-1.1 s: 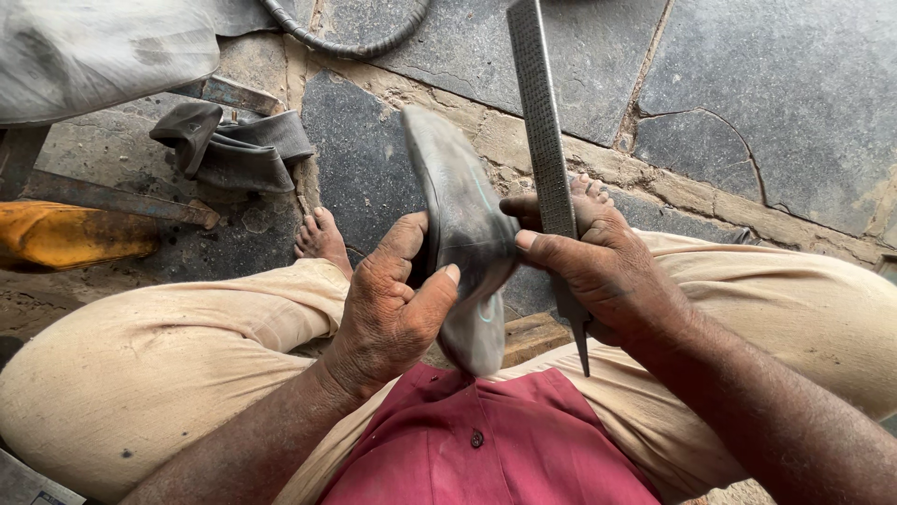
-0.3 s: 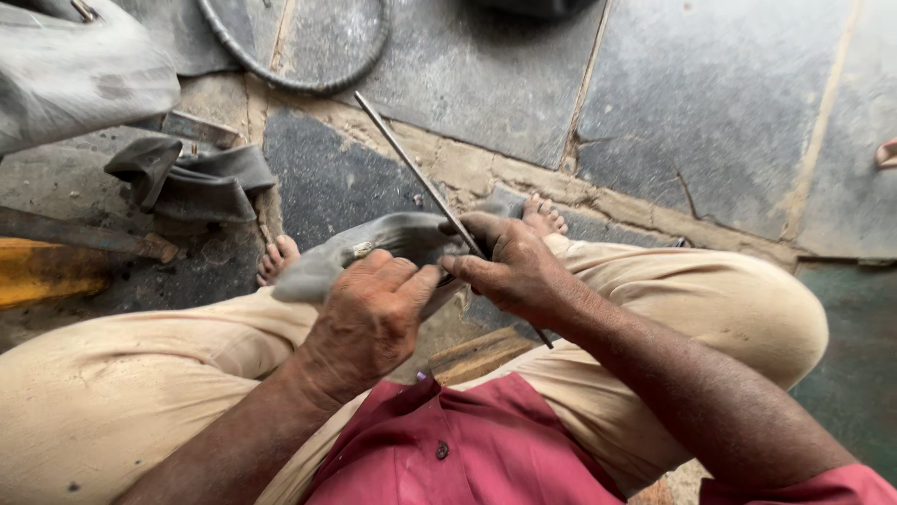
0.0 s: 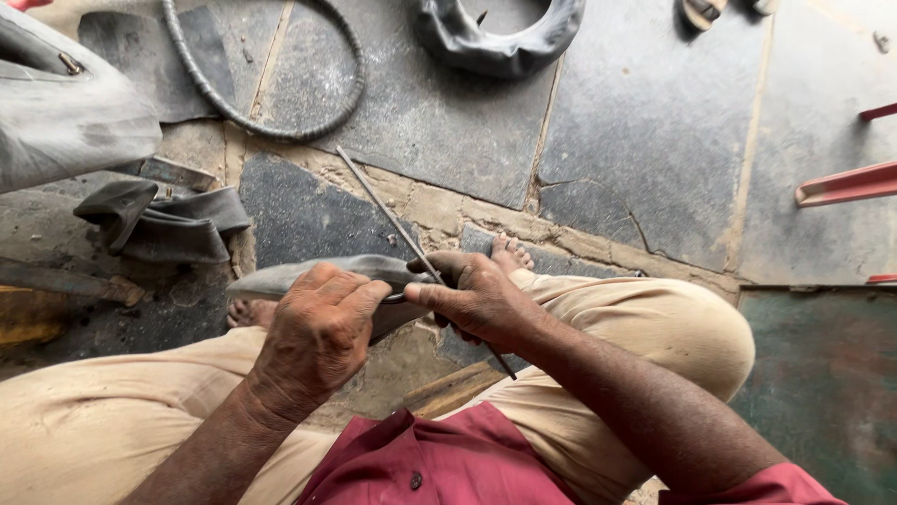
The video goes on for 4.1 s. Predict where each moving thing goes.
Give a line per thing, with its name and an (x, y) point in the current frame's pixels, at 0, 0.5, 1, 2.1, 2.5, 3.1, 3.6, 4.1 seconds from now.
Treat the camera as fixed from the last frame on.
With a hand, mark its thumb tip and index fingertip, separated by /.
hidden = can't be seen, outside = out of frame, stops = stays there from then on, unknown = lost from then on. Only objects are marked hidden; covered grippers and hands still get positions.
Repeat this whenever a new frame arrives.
grey rubber inner tube with teal line: (357, 285) (395, 284) (371, 300) (359, 294) (161, 369) (75, 481) outside (133, 499)
long flat metal file: (421, 257) (408, 233) (466, 212) (485, 240) (501, 246) (469, 250) (438, 286) (373, 383)
left hand: (366, 304)/(381, 282) (381, 307)/(373, 283) (340, 270)/(338, 305) (277, 229)/(299, 246) outside outside outside outside
right hand: (413, 295)/(407, 280) (415, 287)/(427, 276) (446, 248)/(433, 230) (468, 271)/(451, 242) (482, 277)/(470, 253) (465, 287)/(458, 282) (469, 361)/(452, 295) (430, 453)/(405, 383)

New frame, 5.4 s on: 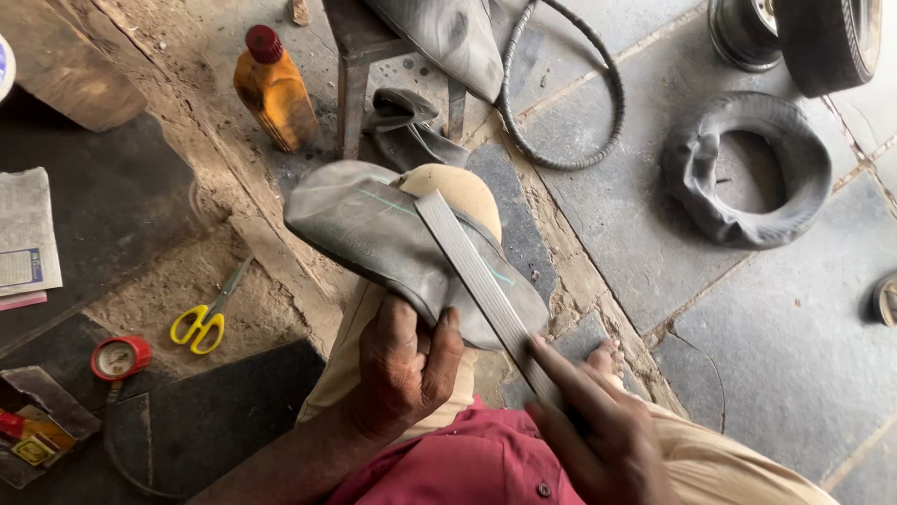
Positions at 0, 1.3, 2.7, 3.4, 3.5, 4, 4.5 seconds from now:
grey rubber inner tube with teal line: (406, 255) (415, 242) (664, 156) (571, 217) stops
long flat metal file: (502, 316) (476, 306) (813, 294) (655, 278) (632, 265) hidden hidden
left hand: (451, 315)/(427, 282) (456, 310)/(436, 293) (651, 148)/(628, 148) (603, 172)/(585, 144) (603, 170)/(583, 142) (594, 168)/(574, 141) (588, 168)/(565, 146)
right hand: (544, 427)/(549, 363) (516, 410)/(522, 348) (775, 342)/(810, 311) (644, 311)/(668, 289) (627, 302)/(648, 283) (513, 233)/(507, 238) (468, 246)/(464, 247)

